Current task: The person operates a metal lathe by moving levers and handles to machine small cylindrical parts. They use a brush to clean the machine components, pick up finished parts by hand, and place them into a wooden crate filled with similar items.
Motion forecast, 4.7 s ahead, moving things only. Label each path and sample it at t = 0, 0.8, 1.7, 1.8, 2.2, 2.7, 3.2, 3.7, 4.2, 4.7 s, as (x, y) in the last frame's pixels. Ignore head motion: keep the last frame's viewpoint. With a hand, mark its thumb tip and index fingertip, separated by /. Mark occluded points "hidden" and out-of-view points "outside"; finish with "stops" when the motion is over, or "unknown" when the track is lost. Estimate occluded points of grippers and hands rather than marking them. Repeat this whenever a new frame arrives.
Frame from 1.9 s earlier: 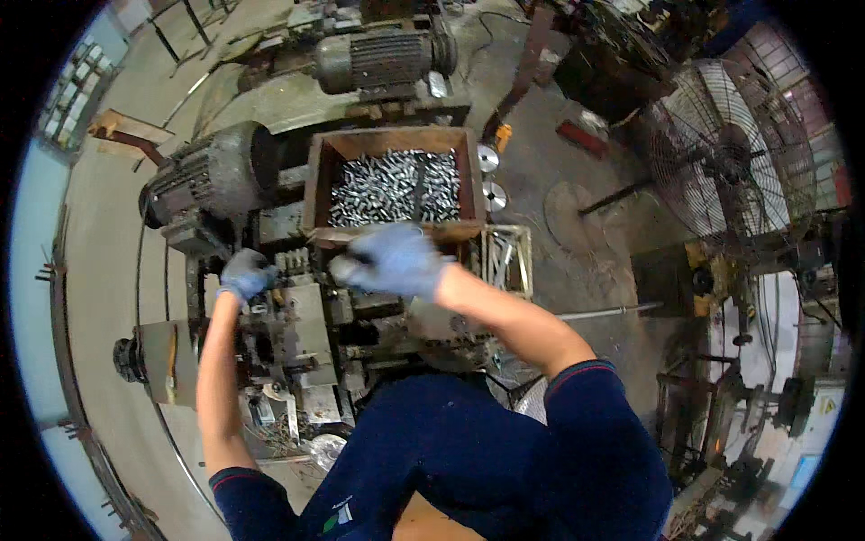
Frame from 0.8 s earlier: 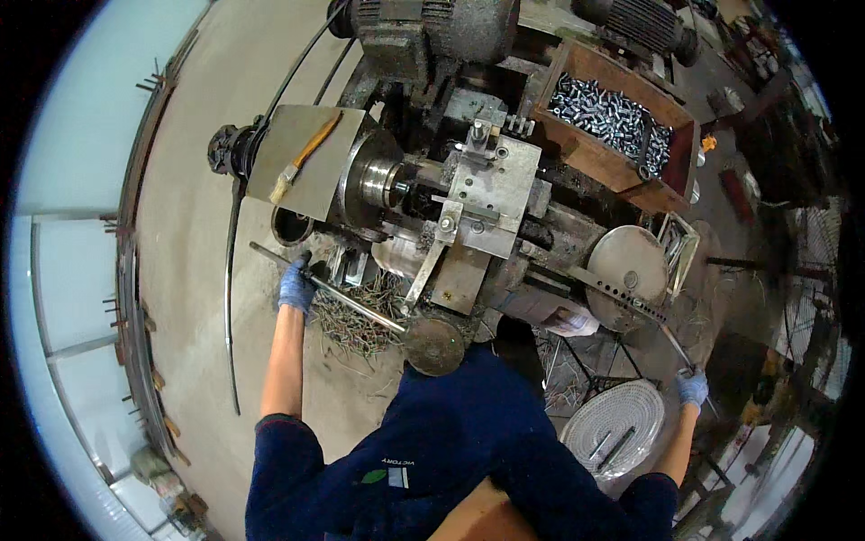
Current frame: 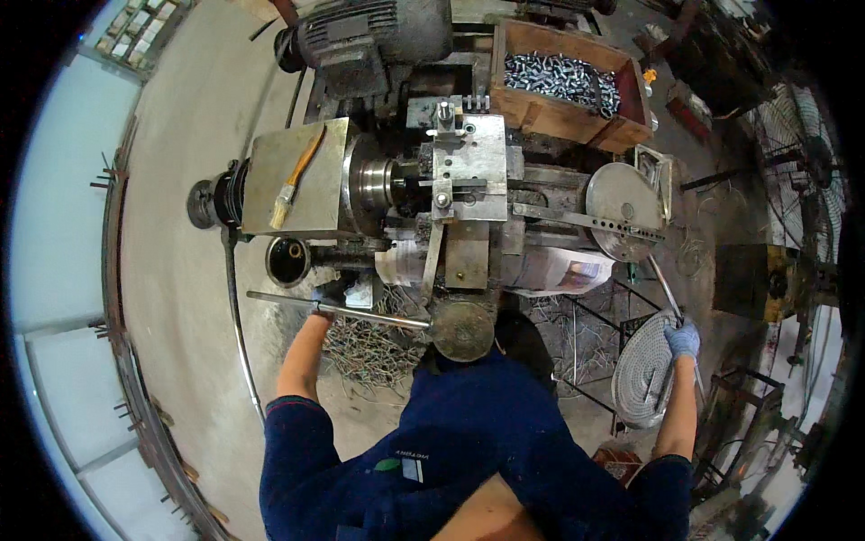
steel carriage feed lever with disc hub: (672, 303) (653, 332) (622, 347) (622, 348) (614, 348) (608, 350) (603, 348) (599, 348) (595, 346) (591, 347)
left hand: (344, 293)/(346, 285) (296, 279)/(303, 278) stops
right hand: (672, 327)/(683, 321) (657, 379)/(661, 383) (610, 401)/(613, 407) (606, 401)/(610, 408) (595, 400)/(595, 416) (583, 402)/(581, 417) (575, 401)/(573, 416) (569, 402)/(566, 414) (563, 401)/(559, 414) (557, 402)/(556, 409)

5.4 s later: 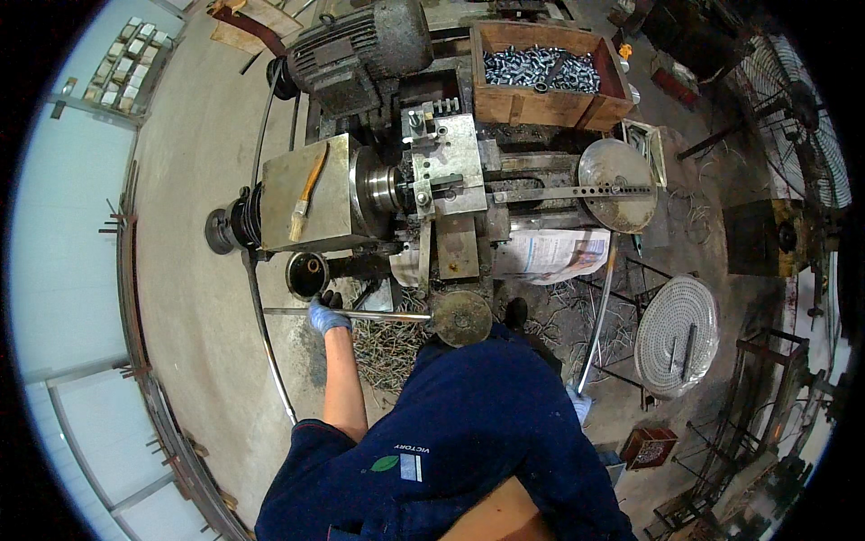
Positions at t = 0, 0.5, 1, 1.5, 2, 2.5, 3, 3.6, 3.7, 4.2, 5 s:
steel carriage feed lever with disc hub: (599, 322) (596, 321) (589, 321) (583, 320) (579, 316) (685, 275) (712, 227) stops
long bent collet clamp lever: (264, 338) (264, 338) (264, 338) (264, 338) (264, 338) (264, 338) (264, 338) (264, 338) (264, 338) (264, 338) (284, 380)
left hand: (313, 296)/(317, 291) (315, 294)/(318, 289) (314, 294)/(319, 291) (313, 295)/(318, 292) (311, 293)/(316, 292) (313, 297)/(319, 296) (313, 323)/(323, 318) (391, 304)/(385, 303) (389, 306)/(384, 305) (359, 320)/(355, 316) (295, 411)/(313, 412)
right hand: (569, 380)/(567, 395) (563, 379)/(561, 392) (555, 378)/(550, 393) (546, 377)/(542, 389) (537, 379)/(536, 389) (706, 311)/(713, 315) (688, 242)/(710, 238) (629, 344)/(633, 348) (629, 338)/(634, 342) (437, 222)/(432, 195) (378, 226)/(399, 195)

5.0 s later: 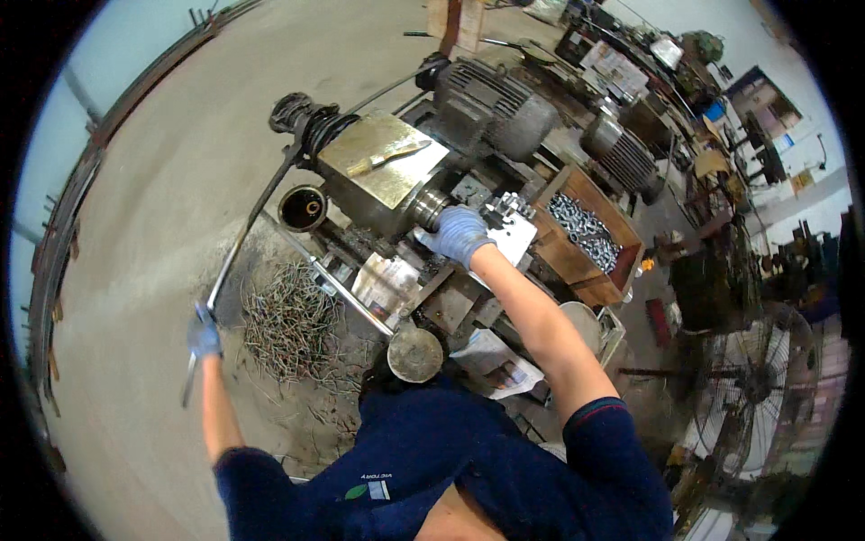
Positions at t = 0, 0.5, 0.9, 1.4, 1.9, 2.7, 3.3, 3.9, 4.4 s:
long bent collet clamp lever: (226, 270) (264, 258) (354, 264) stops
small hollow cylindrical metal part: hidden (500, 238) (513, 325) (531, 364) (523, 357) (522, 347) (520, 340) (521, 334) (522, 333)
left hand: (200, 303)/(209, 318) (255, 269)/(259, 269) (517, 316)/(503, 315) (533, 355)/(533, 362) (518, 348)/(526, 357) (518, 333)/(528, 347) (515, 326)/(527, 335) (508, 346)/(530, 334) (507, 349)/(534, 334)
right hand: (419, 236)/(448, 231) (496, 237)/(499, 231) (492, 350)/(505, 339) (510, 384)/(524, 381) (512, 384)/(522, 372) (511, 371)/(518, 356) (509, 364)/(516, 350) stops

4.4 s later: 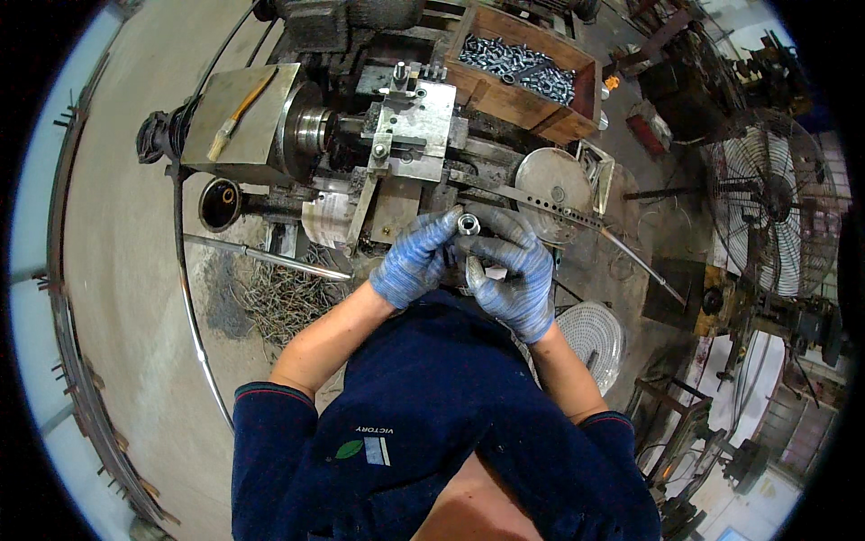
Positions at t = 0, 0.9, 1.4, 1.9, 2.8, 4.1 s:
small hollow cylindrical metal part: (468, 225) (468, 228) (469, 225) (476, 245) (567, 288) (537, 289)
short thin steel plug gauge: hidden hidden hidden (624, 374) (567, 360) (610, 324)
left hand: (463, 248)/(484, 220) (454, 219)/(478, 222) (456, 219)/(481, 222) (471, 230)/(483, 239) (568, 278)/(571, 282) (543, 295)/(537, 278)
right hand: (468, 264)/(466, 244) (469, 262)/(469, 244) (470, 259)/(470, 242) (493, 296)/(506, 281) (557, 366)/(564, 373) (556, 357)/(572, 323)

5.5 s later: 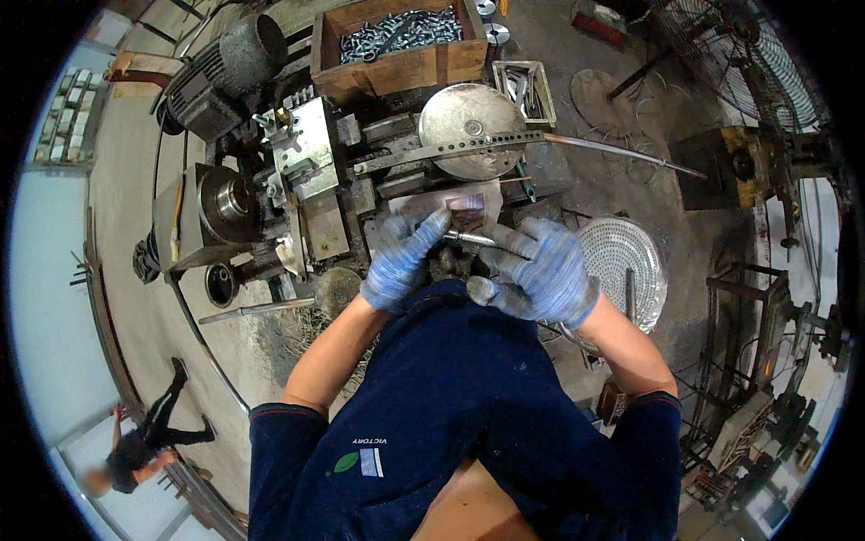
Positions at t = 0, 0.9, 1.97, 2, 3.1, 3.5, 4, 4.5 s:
small hollow cylindrical metal part: (447, 234) (463, 251) (450, 229) (451, 229) (475, 234) (498, 257) (473, 266) (478, 258)
short thin steel plug gauge: (476, 239) (479, 257) (599, 287) (599, 286) hidden hidden hidden hidden
long double-ended steel plug gauge: (630, 295) (630, 295) (630, 295) (630, 295) (633, 261) (594, 235) (544, 259) (549, 259)
left hand: (450, 214)/(462, 232) (463, 238)/(461, 236) (436, 221)/(452, 217) (438, 221)/(453, 216) (455, 222)/(473, 220) (481, 240)/(506, 246) (467, 252)/(494, 263) (469, 249)/(488, 253)
right hand: (490, 287)/(493, 255) (478, 273)/(490, 278) (591, 291)/(604, 293) (591, 291)/(605, 294) (649, 258)/(626, 252) (637, 266)/(585, 239) (551, 297)/(527, 265) (545, 292)/(529, 267)

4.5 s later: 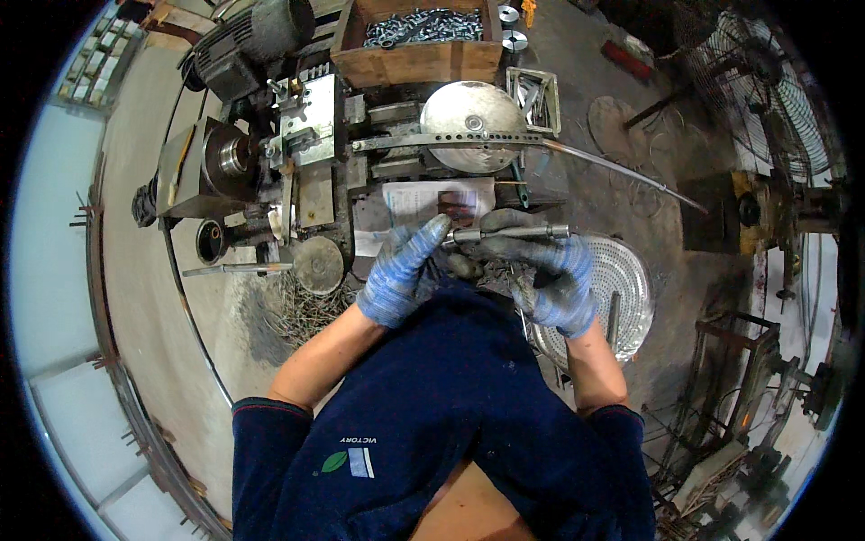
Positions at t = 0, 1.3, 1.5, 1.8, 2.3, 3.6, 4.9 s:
long bent collet clamp lever: (186, 318) (186, 318) (186, 318) (186, 318) (186, 318) (208, 319) (191, 311)
small hollow cylindrical metal part: (449, 237) (464, 229) (472, 231) (449, 252) hidden hidden hidden
long double-ended steel plug gauge: (511, 233) (613, 314) hidden hidden hidden hidden hidden
left hand: (441, 225)/(461, 234) (446, 217)/(473, 213) (458, 223)/(472, 220) (454, 255)/(447, 234) (327, 243)/(328, 225) (215, 365)/(212, 364) (188, 359)/(183, 356)
right hand: (508, 275)/(493, 244) (575, 316)/(588, 314) (574, 301)/(583, 300) (471, 296)/(465, 278) (327, 291)/(332, 270) (256, 175)/(276, 154) (259, 168)/(262, 157)

